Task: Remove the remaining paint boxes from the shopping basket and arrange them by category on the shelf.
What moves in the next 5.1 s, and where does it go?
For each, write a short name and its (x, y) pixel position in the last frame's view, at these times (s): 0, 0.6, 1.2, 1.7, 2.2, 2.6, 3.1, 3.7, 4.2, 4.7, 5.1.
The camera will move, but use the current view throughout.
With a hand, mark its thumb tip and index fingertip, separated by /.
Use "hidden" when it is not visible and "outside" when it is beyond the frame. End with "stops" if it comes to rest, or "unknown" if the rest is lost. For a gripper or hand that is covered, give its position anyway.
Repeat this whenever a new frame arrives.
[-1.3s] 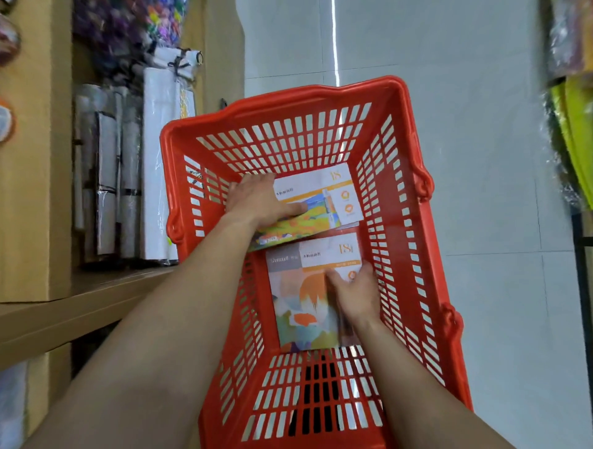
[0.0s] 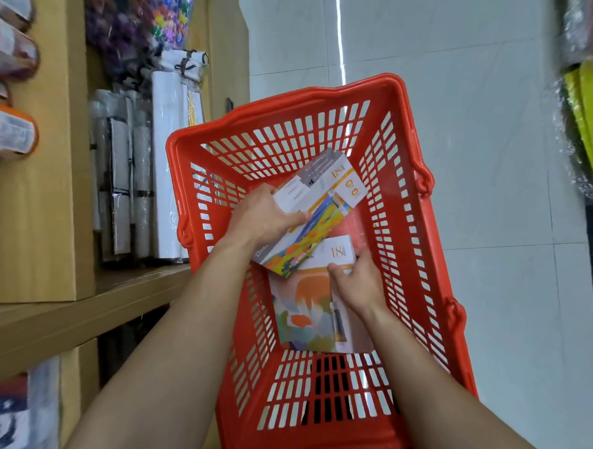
stack of narrow white paint boxes with colorful artwork: (310, 214) (290, 268) hidden hidden hidden hidden hidden hidden hidden hidden hidden
wide paint box with orange and teal artwork: (317, 296) (347, 309) (368, 348) hidden hidden hidden hidden hidden hidden hidden hidden
left hand: (312, 215)/(279, 199) (299, 259)/(252, 247) unknown
right hand: (332, 267)/(346, 259) (350, 279)/(370, 264) outside/(437, 358) unknown

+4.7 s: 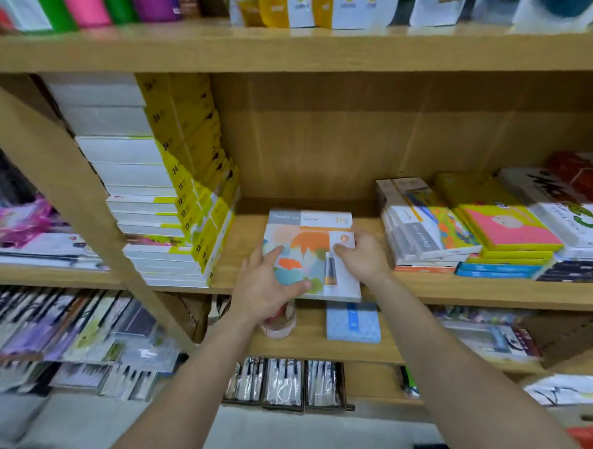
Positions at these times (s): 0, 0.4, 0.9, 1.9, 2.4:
stack of narrow white paint boxes with colorful artwork: (424, 225) (424, 225) (424, 225) (445, 218) (435, 214)
wide paint box with orange and teal artwork: (309, 254) (308, 232) (287, 230) stops
left hand: (312, 280)/(280, 246) (306, 249)/(281, 225) (383, 251)/(361, 224) (418, 254)/(397, 219) (421, 252)/(397, 219)
right hand: (334, 244)/(342, 236) (323, 259)/(331, 238) (433, 257)/(432, 243) (451, 253)/(453, 233) (456, 250)/(449, 232)

